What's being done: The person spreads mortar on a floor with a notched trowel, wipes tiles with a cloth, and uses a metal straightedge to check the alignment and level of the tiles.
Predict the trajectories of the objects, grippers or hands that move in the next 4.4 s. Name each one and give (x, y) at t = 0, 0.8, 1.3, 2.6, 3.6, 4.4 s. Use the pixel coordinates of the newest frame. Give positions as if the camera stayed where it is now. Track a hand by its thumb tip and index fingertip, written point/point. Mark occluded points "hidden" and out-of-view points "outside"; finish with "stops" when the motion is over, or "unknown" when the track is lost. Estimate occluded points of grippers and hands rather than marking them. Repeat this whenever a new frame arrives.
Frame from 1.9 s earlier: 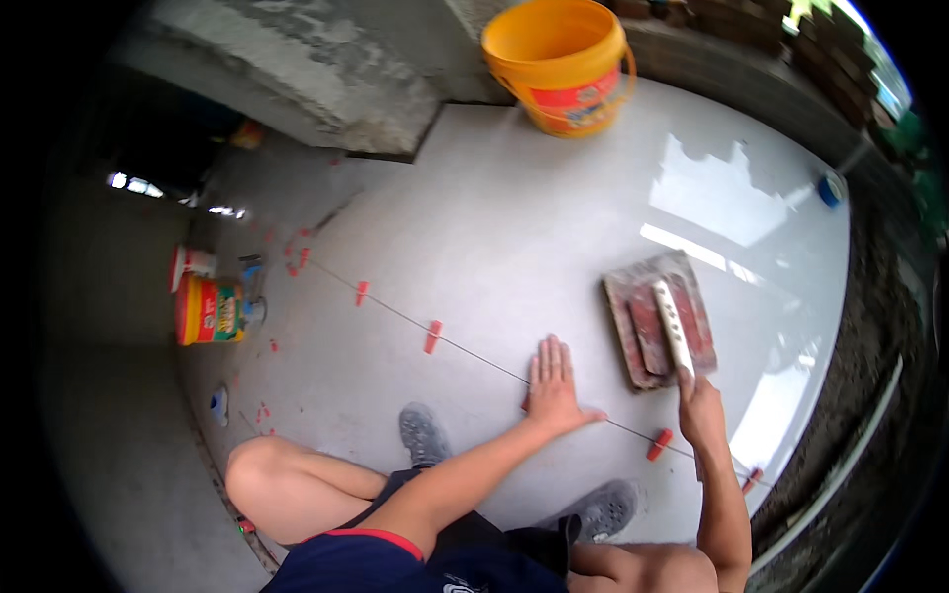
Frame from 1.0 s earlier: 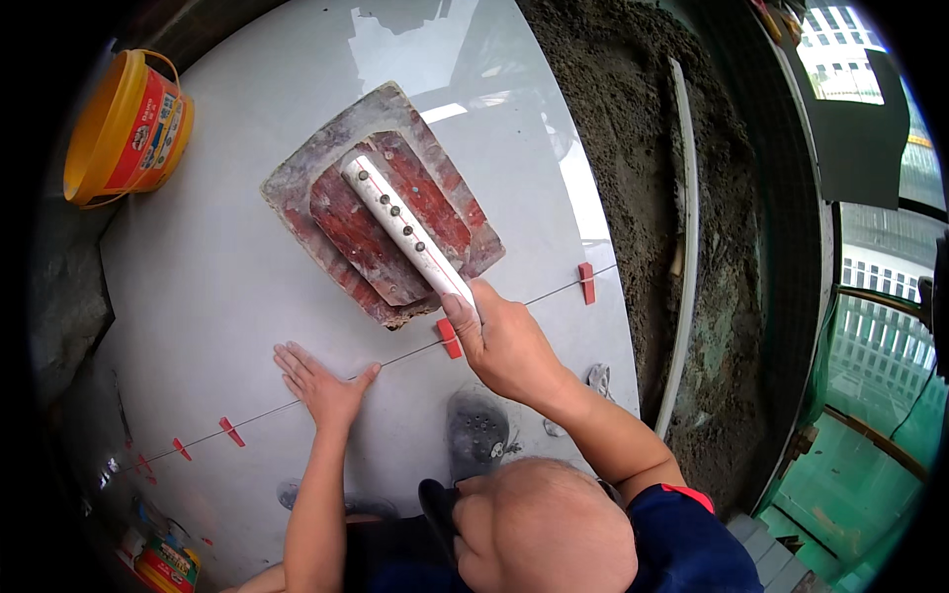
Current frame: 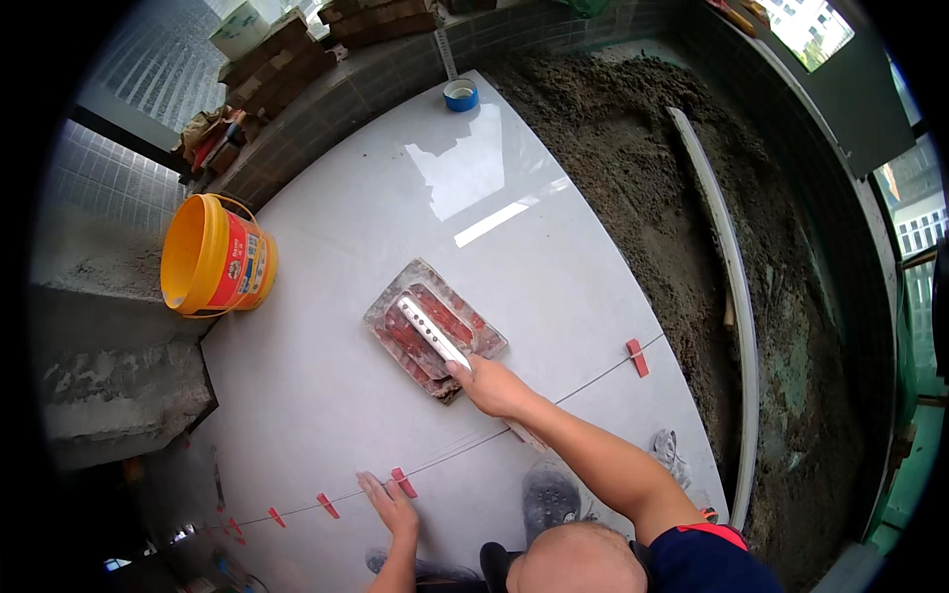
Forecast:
red tile beater with white handle: (434, 331) (373, 391) (372, 393) (333, 355) stops
long metal straightedge: (741, 304) (741, 304) (729, 258) (739, 483) (757, 510) (774, 532)
grey cloth rag: (670, 457) (670, 457) (670, 457) (670, 457) (657, 471) (653, 450)
left hand: (394, 482)/(363, 474) (398, 489)/(373, 489) (427, 418)/(438, 419) outside (647, 476)/(676, 454) (640, 455)/(672, 456)
right hand: (451, 363)/(467, 374) (411, 417)/(431, 422) (731, 392)/(765, 377) (652, 581)/(692, 571) (692, 581)/(708, 557) outside/(705, 586)

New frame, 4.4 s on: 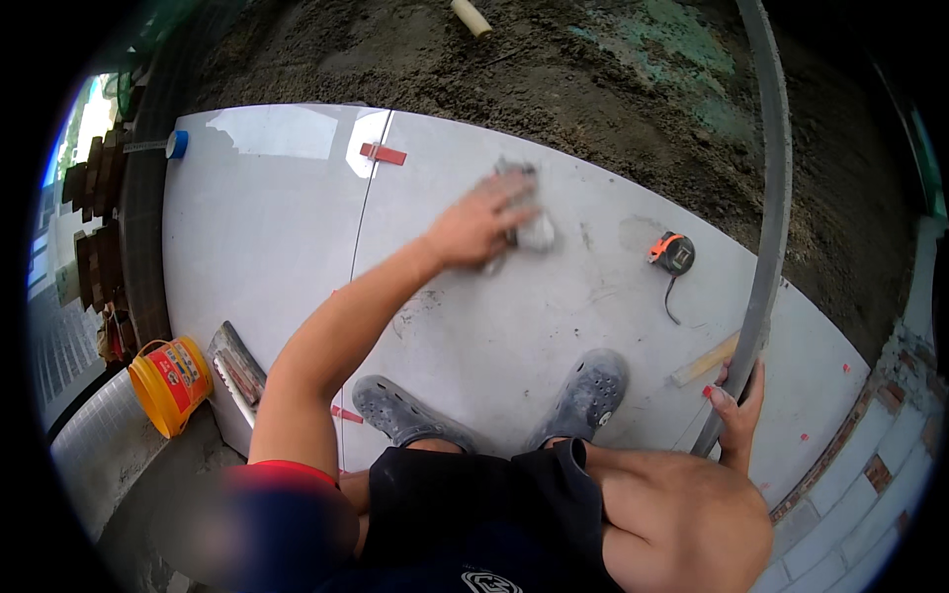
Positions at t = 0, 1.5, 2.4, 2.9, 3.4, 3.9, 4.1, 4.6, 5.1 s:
long metal straightedge: (774, 222) (793, 258) (818, 309) (833, 292) (831, 279) (781, 217) (780, 203) (719, 159) (772, 176)
grey cloth rag: (519, 219) (538, 313) (659, 99) (506, 48) (433, 162) (667, 316) (703, 362) (614, 26) (724, 272)
orange and black tape measure: (672, 252) (279, 244) stops
left hand: (503, 235)/(537, 209) (289, 244)/(263, 222) (633, 148)/(670, 146) (516, 69)/(521, 52) (450, 189)/(436, 156) (660, 315)/(659, 287) (709, 355)/(693, 334) (646, 19)/(633, 34) (736, 256)/(709, 246)
right hand: (717, 397)/(741, 346) (694, 407)/(725, 367) (710, 427)/(738, 393) (719, 416)/(736, 385) (737, 418)/(732, 371) (745, 292)/(717, 300) (765, 239)/(744, 259) (716, 346)/(706, 354) (778, 248)/(753, 265)

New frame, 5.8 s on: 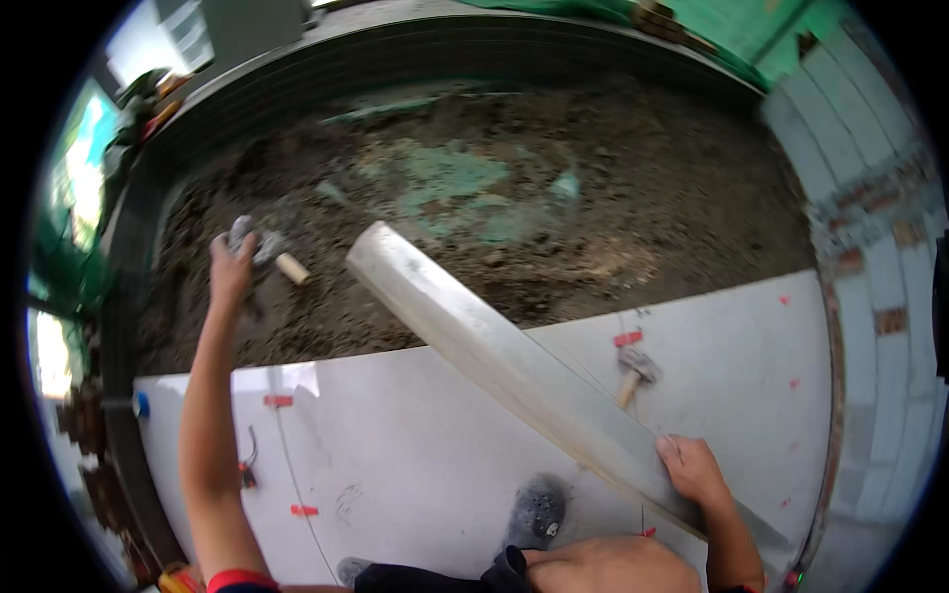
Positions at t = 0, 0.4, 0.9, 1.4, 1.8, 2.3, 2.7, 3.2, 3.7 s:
long metal straightedge: (534, 378) (538, 392) hidden hidden hidden (783, 314) (745, 386) (725, 472) (724, 461)
grey cloth rag: (255, 240) (303, 280) (354, 256) (402, 274) (419, 398) (405, 408) (334, 418) (524, 395) (563, 236)
left hand: (251, 232)/(227, 230) (282, 250)/(294, 251) (348, 268)/(336, 208) (410, 293)/(392, 277) (419, 400)/(420, 376) (436, 387)/(433, 376) (367, 417)/(363, 408) (523, 385)/(534, 362) (587, 229)/(588, 225)
right hand: (659, 440)/(664, 454) (591, 439)/(599, 454) (441, 79)/(534, 193) unknown

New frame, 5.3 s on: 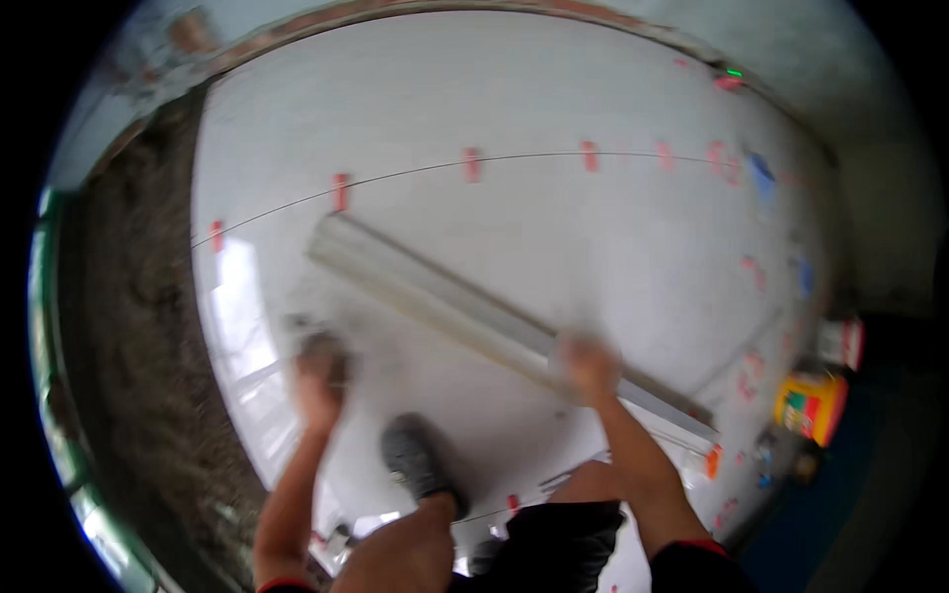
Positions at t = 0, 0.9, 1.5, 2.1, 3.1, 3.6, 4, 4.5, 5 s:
long metal straightedge: (497, 329) (574, 177) (539, 147) (467, 70) (467, 70) (467, 70) (467, 70) hidden hidden
grey cloth rag: (319, 356) (268, 295) (260, 288) (299, 137) (249, 75) (186, 118) (392, 67) (219, 122) (203, 105)
left hand: (283, 365)/(266, 350) (297, 294)/(281, 283) (292, 287)/(279, 272) (268, 143)/(281, 136) (291, 200)/(266, 193) unknown
right hand: (552, 339)/(567, 352) (678, 223)/(687, 252) (577, 209)/(588, 224) (306, 136)/(321, 128) (247, 82)/(248, 61) (198, 126)/(193, 110) (376, 84)/(396, 59) (221, 131)/(217, 115) (200, 111)/(200, 104)

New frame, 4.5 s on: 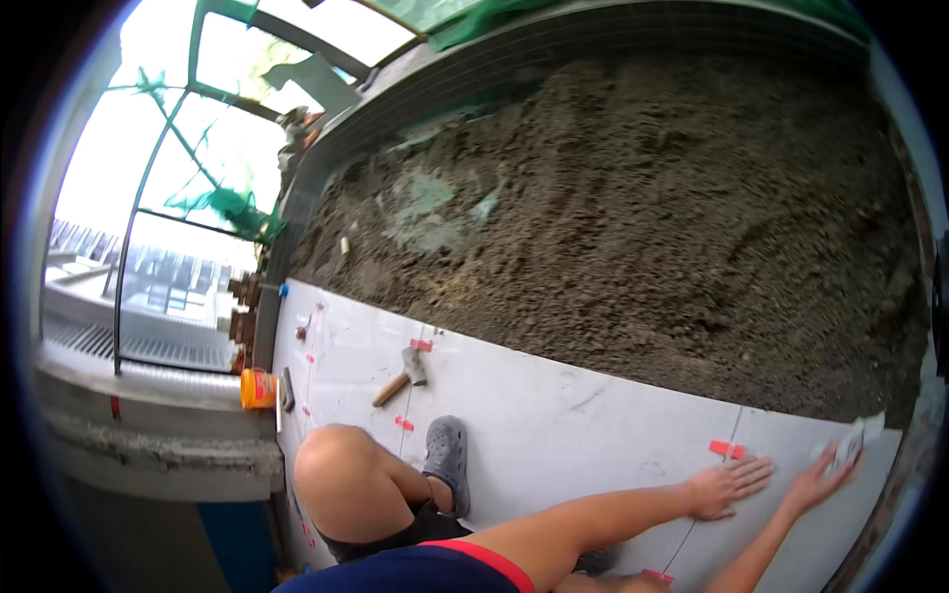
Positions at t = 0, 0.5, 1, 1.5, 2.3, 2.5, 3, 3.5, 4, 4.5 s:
grey cloth rag: (850, 443) (872, 451) hidden hidden hidden hidden hidden hidden hidden hidden
notched trowel with wooden handle: (344, 245) (344, 245) (344, 245) (344, 245) (353, 242) (358, 244) (418, 265) (379, 278) (391, 244) (414, 238)
left hand: (730, 516)/(768, 480) (391, 320)/(384, 323) (375, 397)/(366, 396) (360, 335)/(348, 347) stops
right hand: (838, 445)/(858, 441) (867, 451)/(879, 440) (667, 266)/(689, 245) (415, 224)/(420, 214) (361, 253)/(374, 244) (372, 240)/(381, 234) (427, 268)/(438, 260) (402, 292)/(410, 286) (419, 264)/(427, 262) (441, 247)/(451, 243)

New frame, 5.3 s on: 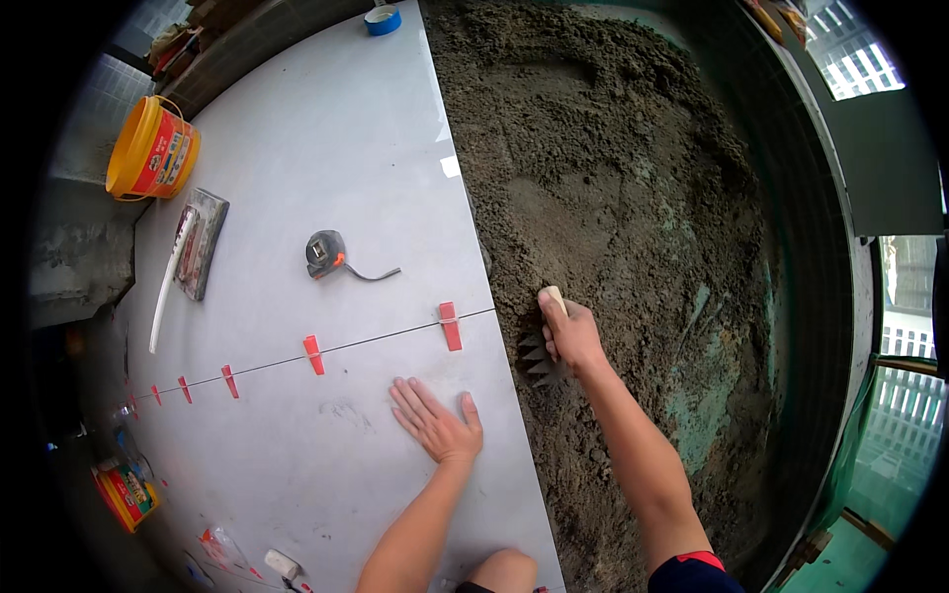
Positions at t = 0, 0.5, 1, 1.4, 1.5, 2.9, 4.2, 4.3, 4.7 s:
notched trowel with wooden handle: (547, 319) (556, 313) (673, 470) (643, 274) (569, 209) (567, 357) (634, 363) (679, 441) (705, 547)
right hand: (546, 296)/(546, 322) (556, 286)/(551, 308) (701, 466)/(684, 481) (665, 252)/(657, 275) (599, 181)/(596, 214) (584, 372)/(596, 378) (576, 374)/(580, 371) (617, 440)/(618, 438) (703, 538)/(696, 547)

